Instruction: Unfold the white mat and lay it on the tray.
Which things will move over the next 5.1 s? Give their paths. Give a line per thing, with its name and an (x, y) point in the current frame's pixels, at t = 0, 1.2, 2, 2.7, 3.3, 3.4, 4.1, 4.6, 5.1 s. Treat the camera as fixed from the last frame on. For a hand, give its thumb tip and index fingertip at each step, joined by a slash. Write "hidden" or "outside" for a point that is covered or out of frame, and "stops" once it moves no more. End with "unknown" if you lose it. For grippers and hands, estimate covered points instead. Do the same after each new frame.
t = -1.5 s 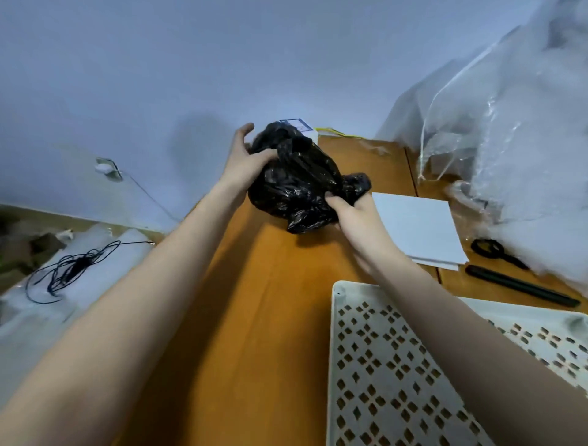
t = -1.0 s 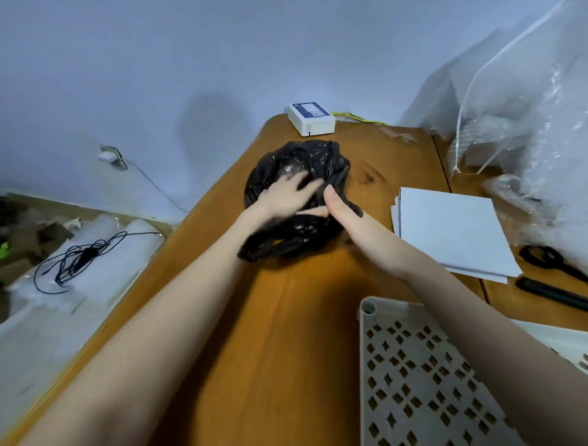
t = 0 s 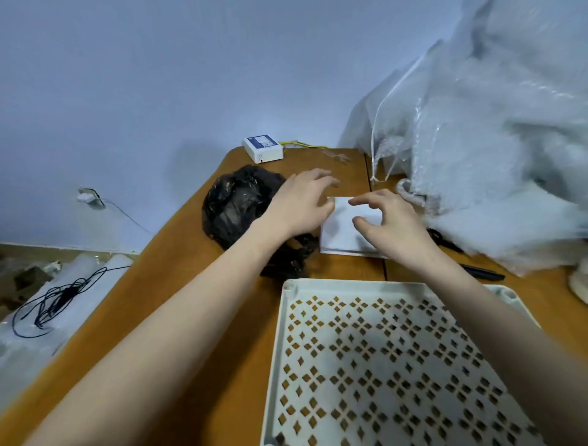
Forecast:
white absorbent mat: (347, 225) (387, 159) outside (480, 233) (491, 374) (506, 375) (524, 333) (474, 281) outside
left hand: (331, 197)/(337, 183) (346, 145)/(342, 146) (489, 204)/(409, 127) (306, 133)/(315, 172) (440, 115)/(473, 151) (473, 117)/(488, 157) (476, 165)/(463, 147) (332, 95)/(322, 127) (399, 49)/outside
right hand: (355, 216)/(346, 201) (435, 192)/(460, 162) outside/(587, 171) outside outside outside (516, 201)/(554, 153) outside outside

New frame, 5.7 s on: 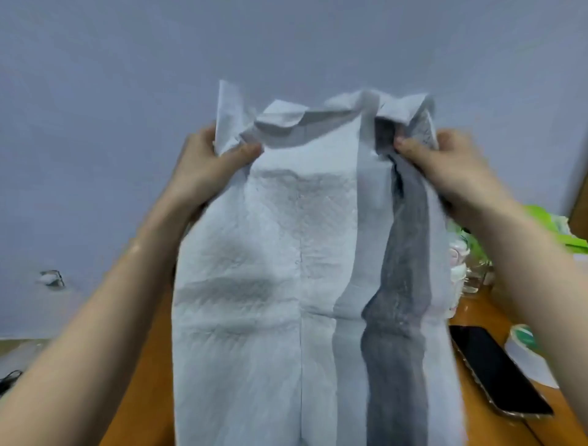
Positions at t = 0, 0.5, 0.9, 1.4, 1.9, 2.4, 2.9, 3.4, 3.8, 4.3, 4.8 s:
white absorbent mat: (312, 280) (297, 354) (306, 357) (292, 352) (292, 347) (321, 348) (316, 349) (326, 361) (323, 355) (325, 351) (329, 344)
left hand: (261, 147)/(259, 134) (276, 270)/(256, 243) (341, 304)/(329, 309) (265, 242)/(263, 253) (301, 224)/(298, 239) (375, 268)/(354, 277) (305, 263)/(304, 258) (293, 288)/(290, 287) (286, 290)/(278, 269) (276, 273)/(271, 276) (263, 253)/(262, 254)
right hand: (393, 139)/(390, 153) (352, 270)/(355, 261) (347, 277)/(354, 267) (358, 291)/(364, 272) (362, 265)/(363, 260) (368, 222)/(360, 232) (361, 262)/(373, 238) (381, 298)/(388, 270) (376, 292)/(391, 260) (379, 269)/(394, 253) (379, 256)/(398, 246)

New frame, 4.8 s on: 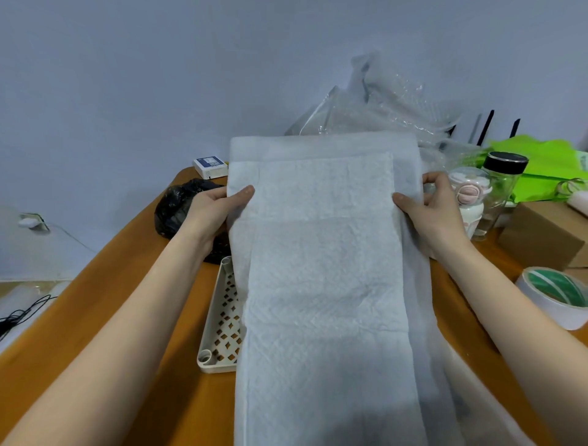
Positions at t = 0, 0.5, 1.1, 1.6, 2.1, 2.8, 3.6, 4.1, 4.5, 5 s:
white absorbent mat: (331, 290) (334, 294) (325, 296) (316, 301) (314, 314) (317, 333) (330, 298) (320, 251) (337, 226) (333, 214)
left hand: (255, 190)/(254, 191) (235, 175)/(245, 185) (260, 221)/(258, 217) (254, 211)/(244, 217) (251, 246)/(240, 218) (317, 315)/(319, 279) (305, 329)/(326, 309) (278, 211)/(309, 202) (287, 210)/(243, 115) (259, 236)/(260, 229)
right hand: (391, 193)/(414, 181) (398, 194)/(424, 175) (393, 195)/(399, 198) (370, 237)/(393, 211) (363, 247)/(387, 229) (355, 267)/(344, 251) (354, 287)/(345, 285) (390, 301)/(384, 243) (394, 239)/(403, 221) (389, 225)/(390, 218)

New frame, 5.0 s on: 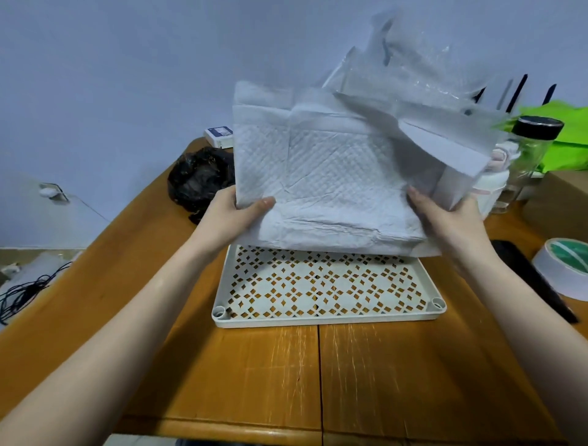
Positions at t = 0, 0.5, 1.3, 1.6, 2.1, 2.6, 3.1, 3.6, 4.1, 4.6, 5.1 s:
white absorbent mat: (349, 175) (328, 227) (333, 229) (328, 231) (328, 226) (331, 182) (339, 194) (339, 193) (323, 237) (323, 252) (326, 245)
left hand: (273, 198)/(273, 191) (272, 223)/(256, 215) (269, 224)/(253, 209) (259, 240)/(253, 207) (265, 198)/(264, 205) (284, 151)/(274, 152) (294, 156)/(297, 47) (303, 148)/(292, 149) (279, 251)/(292, 236) (292, 297)/(290, 284) (306, 287)/(304, 275)
right hand: (408, 186)/(410, 180) (384, 223)/(388, 221) (393, 228)/(416, 209) (381, 239)/(407, 207) (397, 235)/(413, 213) (353, 170)/(371, 96) (366, 184)/(369, 173) (391, 165)/(389, 166) (378, 257)/(335, 230) (365, 283)/(343, 276) (363, 280)/(348, 278)

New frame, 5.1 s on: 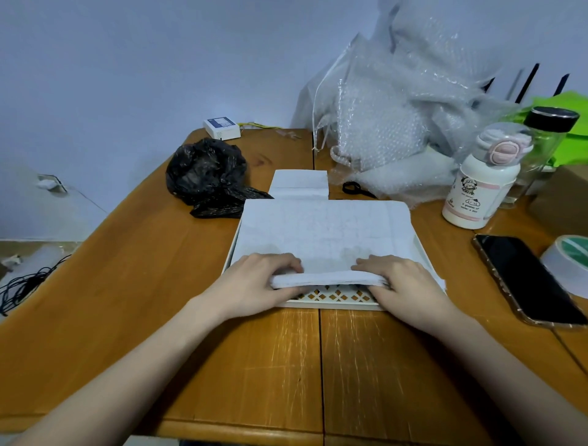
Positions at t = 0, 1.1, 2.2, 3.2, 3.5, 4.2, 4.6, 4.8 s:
white absorbent mat: (328, 242) (324, 252) (321, 256) (321, 260) (326, 253) (326, 248) stops
left hand: (308, 286)/(305, 273) (282, 250)/(284, 274) (308, 243)/(322, 224) (297, 241)/(286, 222) (303, 239)/(290, 216) (317, 265)/(312, 230) (315, 286)/(311, 231) (317, 285)/(317, 233)
right hand: (366, 279)/(351, 276) (369, 260)/(354, 257) (331, 247)/(321, 224) (348, 243)/(357, 222) (351, 239)/(361, 217) (339, 261)/(340, 229) (340, 287)/(337, 230) (339, 287)/(334, 232)

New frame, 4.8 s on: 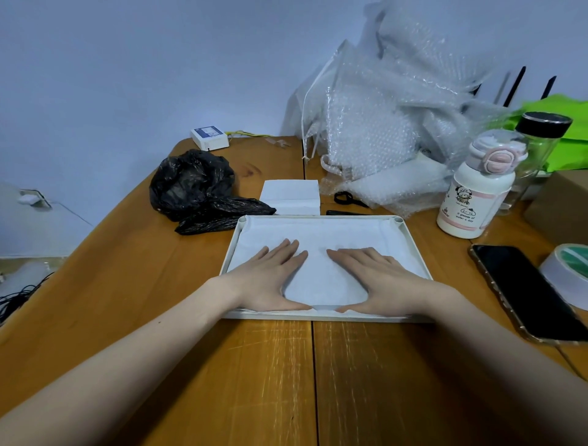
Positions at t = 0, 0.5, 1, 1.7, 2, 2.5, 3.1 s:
left hand: (309, 304)/(308, 248) (256, 314)/(258, 257) (244, 313)/(258, 254) (297, 249)/(277, 229) (305, 256)/(277, 226) (299, 249)/(280, 224) (313, 259)/(312, 234)
right hand: (333, 307)/(326, 248) (397, 305)/(365, 263) (417, 312)/(368, 269) (348, 249)/(357, 226) (343, 253)/(354, 226) (340, 253)/(353, 224) (317, 260)/(325, 232)

